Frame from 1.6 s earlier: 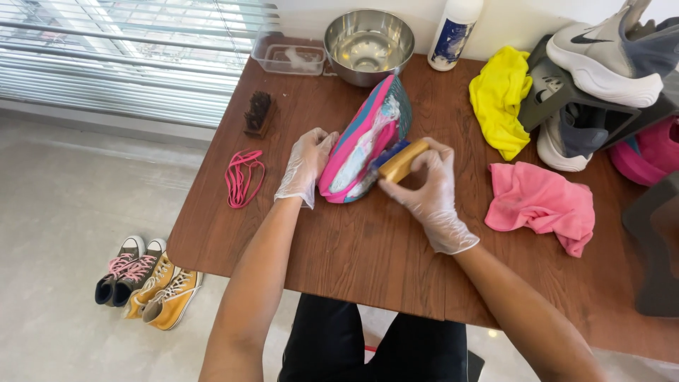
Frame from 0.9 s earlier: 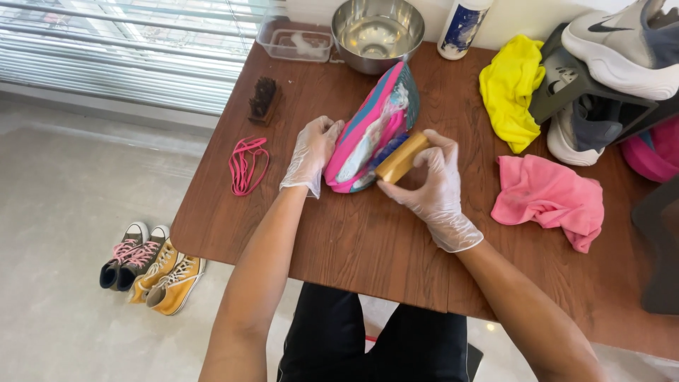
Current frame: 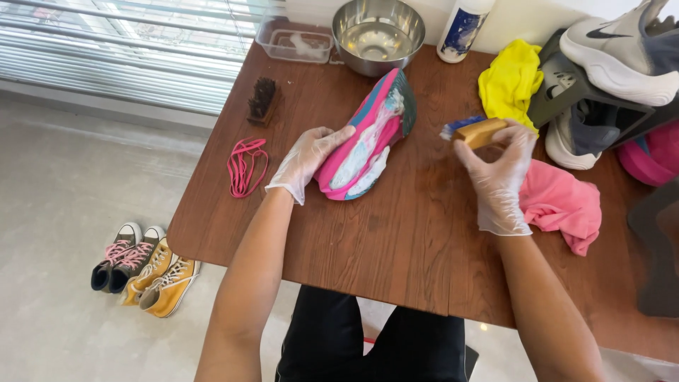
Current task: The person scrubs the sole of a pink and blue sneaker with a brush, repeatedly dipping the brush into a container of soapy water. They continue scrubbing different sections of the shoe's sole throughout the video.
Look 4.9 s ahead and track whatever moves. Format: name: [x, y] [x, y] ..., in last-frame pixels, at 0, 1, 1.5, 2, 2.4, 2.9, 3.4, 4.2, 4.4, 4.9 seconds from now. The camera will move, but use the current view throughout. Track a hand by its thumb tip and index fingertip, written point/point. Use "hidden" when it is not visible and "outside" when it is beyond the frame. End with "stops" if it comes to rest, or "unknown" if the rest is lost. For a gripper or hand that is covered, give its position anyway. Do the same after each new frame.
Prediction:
wooden brush with blue bristles: [474, 132] [436, 143] [412, 157] [415, 157] [400, 163] [406, 159] [381, 184] [416, 151] [401, 164] [399, 168]
left hand: [361, 133]/[351, 148] [344, 119]/[350, 134] [347, 120]/[354, 132] [348, 122]/[356, 137] [353, 120]/[360, 138] [352, 126]/[358, 142] stops
right hand: [456, 145]/[497, 139] [412, 167]/[454, 151] [386, 183]/[427, 173] [393, 180]/[426, 170] [379, 188]/[412, 174] [383, 185]/[417, 177] [368, 218]/[395, 200] [393, 179]/[425, 169] [379, 193]/[409, 181] [376, 195]/[407, 183]

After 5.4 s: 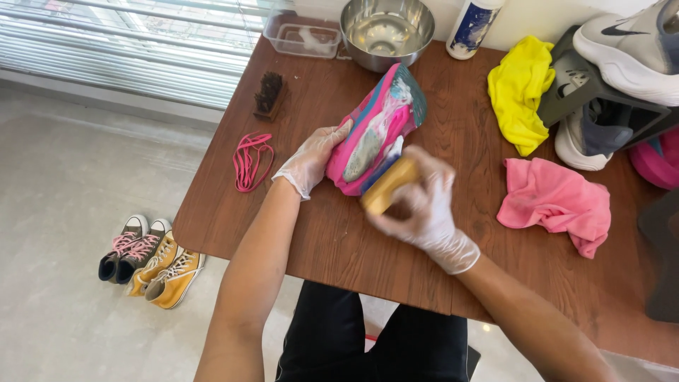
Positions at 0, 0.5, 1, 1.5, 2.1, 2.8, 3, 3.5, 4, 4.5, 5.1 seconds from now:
wooden brush with blue bristles: [389, 184] [381, 190] [439, 147] [407, 165] [375, 191] [435, 145] [373, 199] [377, 192] [450, 132] [416, 149] [411, 154]
right hand: [367, 208]/[398, 197] [363, 216]/[387, 204] [414, 169]/[441, 164] [384, 191]/[410, 181] [361, 221]/[386, 208] [407, 168]/[442, 160] [363, 234]/[385, 208] [361, 230]/[388, 196] [428, 149]/[464, 143] [395, 177]/[429, 162] [389, 186]/[426, 167]

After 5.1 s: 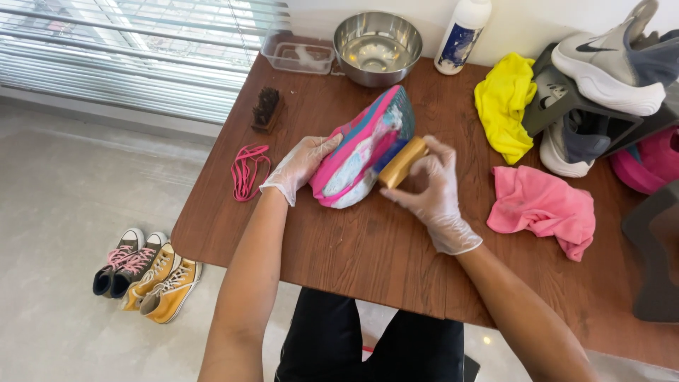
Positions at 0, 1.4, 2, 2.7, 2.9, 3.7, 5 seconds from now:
wooden brush with blue bristles: [401, 162] [392, 169] [365, 194] [428, 150] [413, 154] [441, 141] [425, 152]
right hand: [381, 193]/[416, 175] [372, 200]/[406, 183] [352, 227]/[384, 204] [406, 169]/[442, 165] [392, 174]/[428, 167] [421, 157]/[453, 159] [403, 175]/[436, 171]

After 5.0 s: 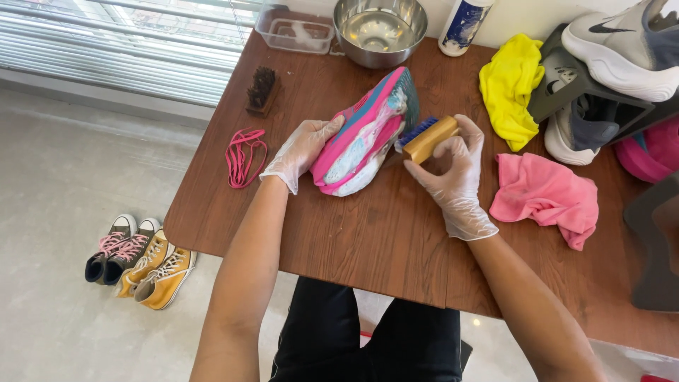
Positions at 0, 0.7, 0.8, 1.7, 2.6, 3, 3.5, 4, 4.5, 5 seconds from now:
wooden brush with blue bristles: [429, 138] [417, 145] [401, 157] [381, 175] [381, 174] [400, 164] [421, 146] [432, 137] [427, 137] [398, 162]
right hand: [405, 162]/[439, 158] [398, 167]/[433, 165] [381, 182]/[416, 176] [361, 203]/[394, 192] [360, 203]/[395, 188] [373, 189]/[412, 178] [394, 171]/[432, 162] [407, 159]/[445, 154] [403, 167]/[444, 155] [379, 191]/[415, 177]

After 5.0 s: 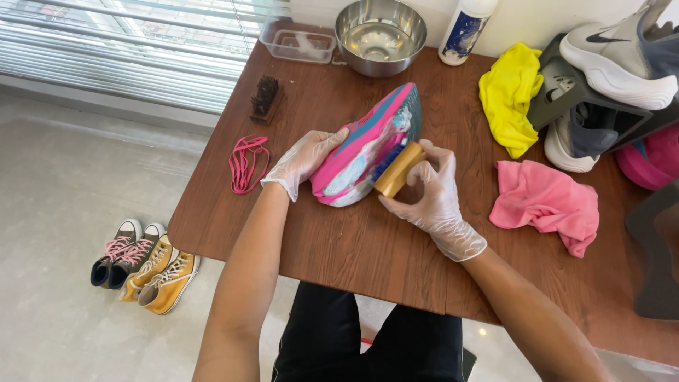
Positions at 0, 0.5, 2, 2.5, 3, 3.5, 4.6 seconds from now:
wooden brush with blue bristles: [397, 169] [425, 145] [422, 141] [418, 145] [449, 131] [424, 147] [413, 149]
right hand: [379, 197]/[413, 183] [401, 174]/[443, 168] [398, 170]/[432, 170] [395, 173]/[427, 157] [419, 154]/[455, 147] [395, 172]/[431, 168] [389, 175]/[419, 173]

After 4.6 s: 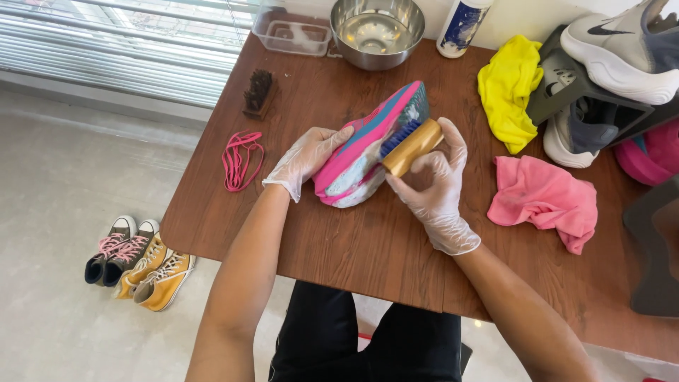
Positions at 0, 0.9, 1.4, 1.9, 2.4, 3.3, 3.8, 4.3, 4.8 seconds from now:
pink and blue sneaker: [370, 145] [369, 141] [369, 143] [369, 143] [368, 141] [368, 139] [368, 139] [366, 134] [364, 133]
wooden brush with blue bristles: [411, 146] [419, 147] [406, 156] [432, 136] [403, 157] [395, 164] [422, 144] [409, 149] [362, 190]
left hand: [350, 134]/[347, 155] [344, 131]/[343, 146] [343, 132]/[341, 150] [345, 133]/[343, 148] [344, 131]/[343, 147] [345, 131]/[345, 142] [344, 131]/[345, 143] [343, 129]/[345, 146] [343, 127]/[345, 140]
right hand: [386, 174]/[416, 171] [398, 175]/[432, 167] [392, 189]/[420, 171] [405, 163]/[441, 158] [382, 190]/[416, 178] [375, 190]/[412, 184] [405, 166]/[438, 168] [388, 173]/[424, 174] [349, 221]/[384, 215]

